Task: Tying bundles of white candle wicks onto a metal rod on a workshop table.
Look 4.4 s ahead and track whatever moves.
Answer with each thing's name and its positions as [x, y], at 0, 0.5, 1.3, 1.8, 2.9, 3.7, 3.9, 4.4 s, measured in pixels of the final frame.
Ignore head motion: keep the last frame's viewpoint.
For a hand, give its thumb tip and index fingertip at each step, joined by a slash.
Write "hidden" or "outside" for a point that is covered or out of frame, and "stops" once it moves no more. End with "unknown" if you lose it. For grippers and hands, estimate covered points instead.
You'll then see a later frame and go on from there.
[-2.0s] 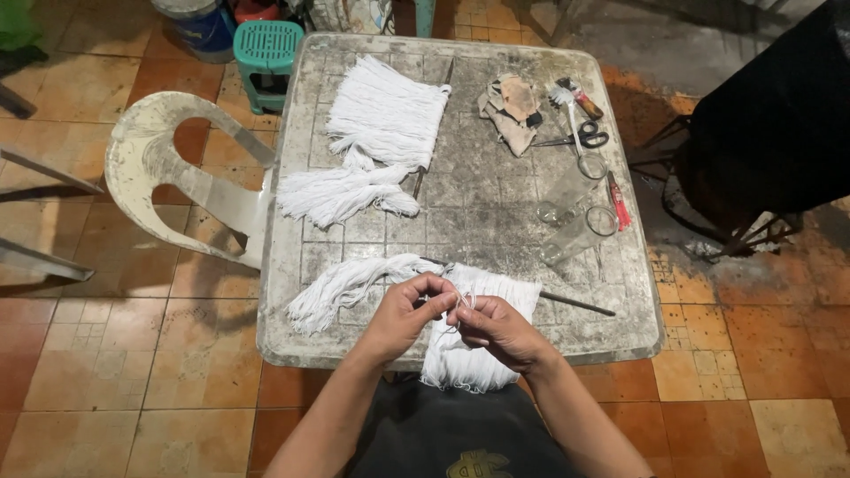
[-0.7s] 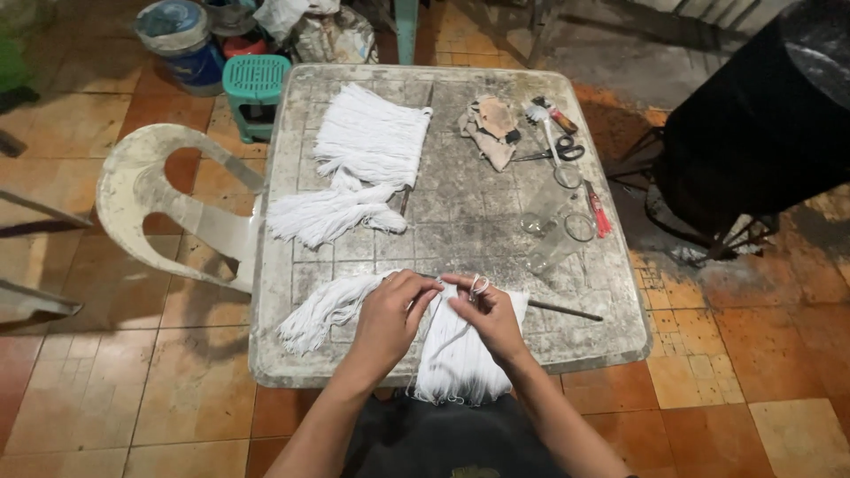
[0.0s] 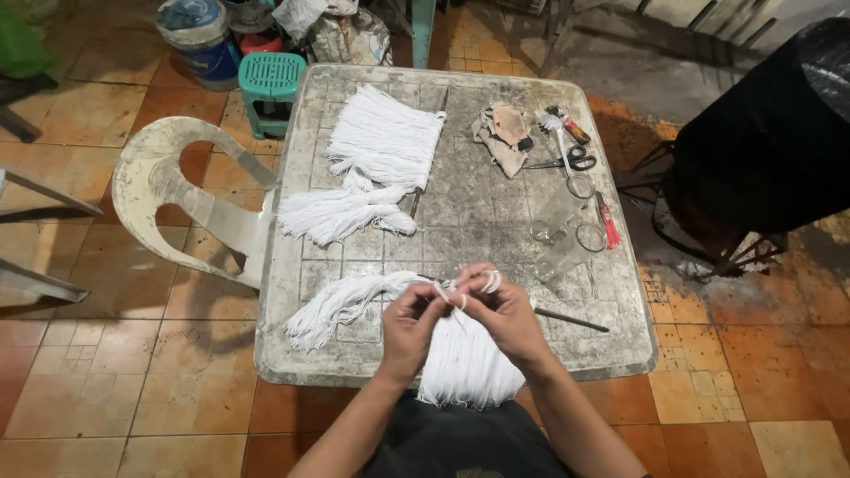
small bunch of white wicks: [465, 292] [476, 292] [485, 295] [501, 306] [475, 286] [461, 307] [467, 293] [487, 288]
left hand: [446, 297]/[446, 294] [461, 289]/[458, 286] [470, 325]/[468, 321] [473, 319]/[473, 339] [449, 302]/[447, 302] [455, 303]/[454, 294] [422, 305]/[435, 292] [452, 302]/[448, 297]
right hand: [447, 299]/[449, 295] [461, 298]/[466, 289] [477, 293]/[478, 290] [485, 290]/[485, 280] [462, 292]/[464, 285] [455, 308]/[462, 303] [468, 293]/[470, 288] [483, 287]/[486, 277]

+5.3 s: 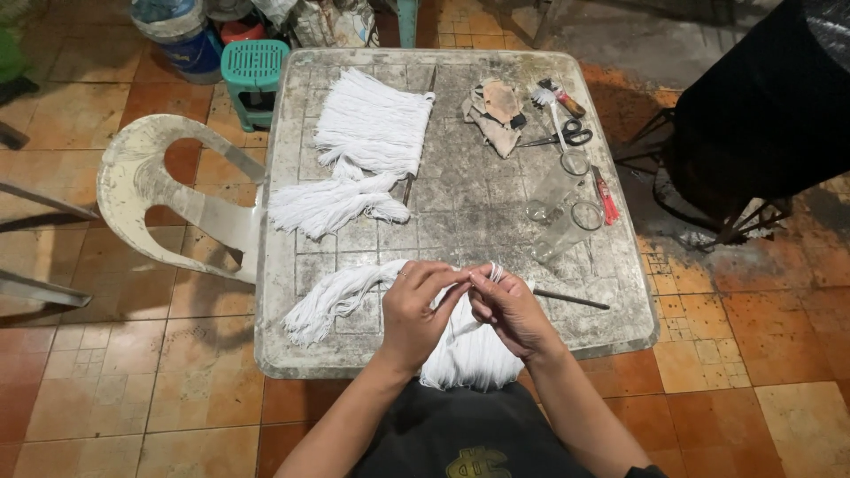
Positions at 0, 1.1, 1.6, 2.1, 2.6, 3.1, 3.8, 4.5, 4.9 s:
small bunch of white wicks: [483, 275] [478, 284] [482, 286] [458, 289] [476, 283] [471, 294] hidden hidden hidden
left hand: [465, 283]/[463, 277] [436, 276]/[427, 268] [455, 300]/[454, 285] [435, 285]/[440, 281] [460, 292]/[444, 279] [457, 310]/[466, 320] [404, 289]/[398, 284] stops
right hand: [474, 277]/[468, 280] [465, 292]/[465, 295] [458, 295]/[448, 290] [484, 272]/[459, 278] [495, 264]/[464, 247] [495, 265]/[466, 246] [429, 276]/[430, 272] [406, 282]/[409, 283] [406, 285]/[408, 289]

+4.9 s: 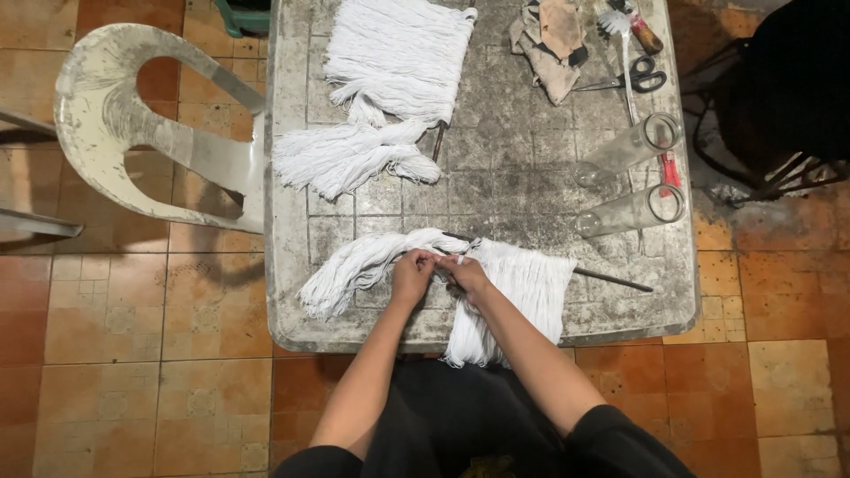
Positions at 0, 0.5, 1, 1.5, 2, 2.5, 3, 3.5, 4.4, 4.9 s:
small bunch of white wicks: [441, 260] [480, 259] [570, 384] [529, 316] [520, 301] [522, 303] [524, 305] [533, 310] [678, 308] [593, 333]
left hand: [432, 262]/[433, 260] [418, 246]/[417, 246] [427, 246]/[427, 237] [465, 326]/[472, 333] [359, 304]/[359, 298] [385, 298]/[383, 300] [375, 295]/[371, 297] [395, 297]/[392, 297] [443, 324]/[453, 321] [537, 354]/[541, 347]
right hand: [436, 260]/[438, 263] [478, 259]/[479, 262] [554, 371]/[562, 374] [542, 282]/[548, 272] [556, 287]/[559, 286] [557, 291]/[561, 289] [562, 292]/[566, 290] [563, 286]/[571, 274] [652, 278]/[669, 283] [546, 349]/[553, 309]

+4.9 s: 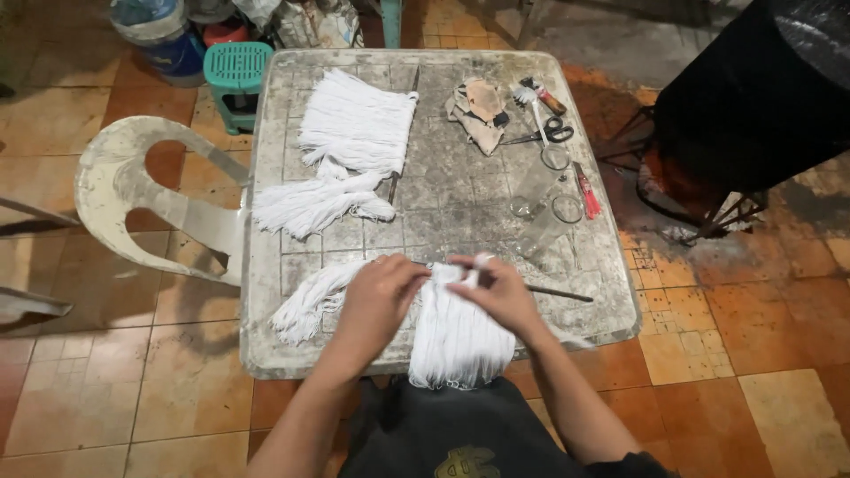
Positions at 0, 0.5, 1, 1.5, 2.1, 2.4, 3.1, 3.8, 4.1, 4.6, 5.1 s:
small bunch of white wicks: [473, 270] [424, 272] [451, 284] [438, 276] [416, 289] [408, 292] [432, 277] [449, 274] [450, 279] [455, 275] [441, 278]
left hand: [427, 281]/[431, 278] [423, 304]/[428, 301] [434, 311]/[442, 275] [417, 294]/[440, 289] [413, 306]/[418, 308] [395, 287]/[395, 282] [407, 273]/[406, 276] [410, 275]/[413, 277] [401, 271]/[407, 279] [426, 281]/[422, 284] [419, 276]/[411, 280]
right hand: [446, 293]/[449, 262] [403, 279]/[400, 273] [436, 278]/[434, 268] [422, 274]/[418, 265] [379, 306]/[378, 297] [401, 295]/[405, 281] [414, 290]/[419, 286] [437, 278]/[434, 284] [438, 282]/[436, 291] [429, 296]/[420, 285] [449, 295]/[446, 304]

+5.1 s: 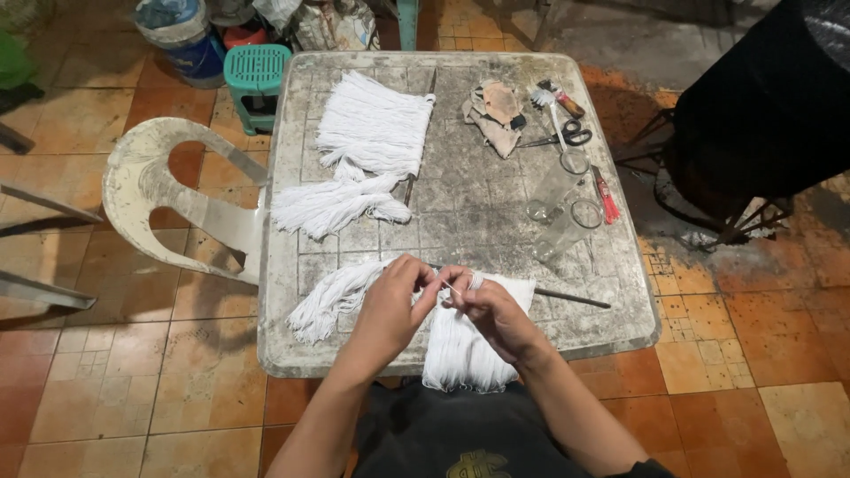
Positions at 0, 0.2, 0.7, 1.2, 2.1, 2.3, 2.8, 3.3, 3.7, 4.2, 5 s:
small bunch of white wicks: [461, 285] [461, 294] [482, 279] [482, 294] hidden hidden hidden hidden hidden hidden hidden
small bunch of white wicks: hidden hidden hidden hidden [411, 284] [412, 281] [419, 284] [428, 288] [509, 323] [491, 272] [490, 309]
left hand: [440, 284]/[432, 287] [439, 269]/[439, 267] [477, 297]/[451, 289] [412, 318]/[411, 338] [398, 283]/[396, 281] [390, 279]/[390, 274] [402, 289]/[399, 288] [399, 287]/[407, 280] [400, 283]/[405, 275] [464, 286]/[481, 276] [359, 335]/[358, 337]
right hand: [469, 302]/[465, 311] [470, 282]/[460, 303] [500, 261]/[466, 236] [549, 248]/[524, 249] [415, 294]/[420, 291] [415, 294]/[422, 294] [411, 283]/[413, 286] [427, 280]/[425, 291] [535, 339]/[534, 346] [468, 284]/[474, 273] [488, 303]/[493, 300]

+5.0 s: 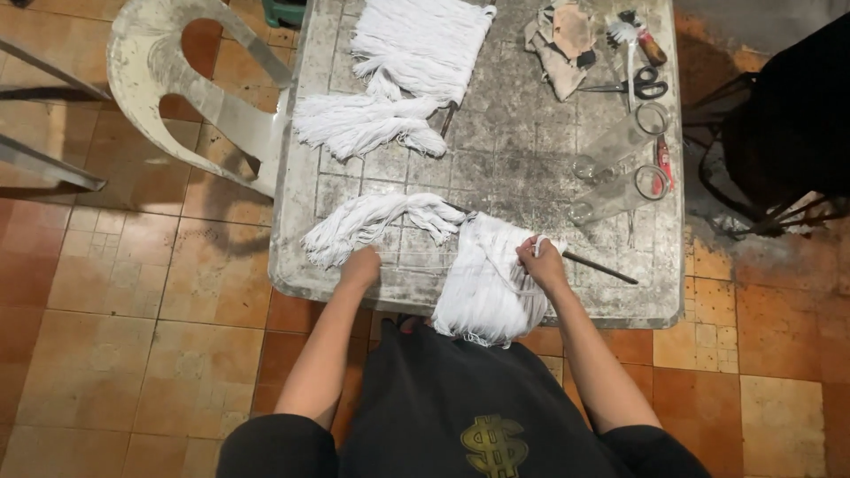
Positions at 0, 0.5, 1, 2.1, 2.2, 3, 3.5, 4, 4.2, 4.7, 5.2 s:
small bunch of white wicks: [518, 258] [522, 262] [522, 264] [504, 235] [521, 233] [647, 229] [536, 233] [498, 240] [522, 249] [546, 241] [548, 240]
left hand: [375, 261]/[374, 263] [383, 263]/[376, 263] [371, 252]/[370, 255] [472, 248]/[471, 245] [475, 207]/[483, 189] [433, 222]/[435, 221] [517, 241]/[519, 237] [473, 250]/[496, 241] [500, 242]/[502, 237] [527, 282]/[513, 274] [528, 228]/[531, 232]
right hand: [519, 252]/[524, 250] [530, 255]/[535, 252] [529, 256]/[535, 256] [474, 253]/[476, 246] [487, 243]/[487, 243] [681, 205]/[685, 220] [499, 256]/[506, 236] [477, 258]/[471, 246] [504, 260]/[506, 249] [531, 231]/[533, 229] [529, 237]/[524, 242]

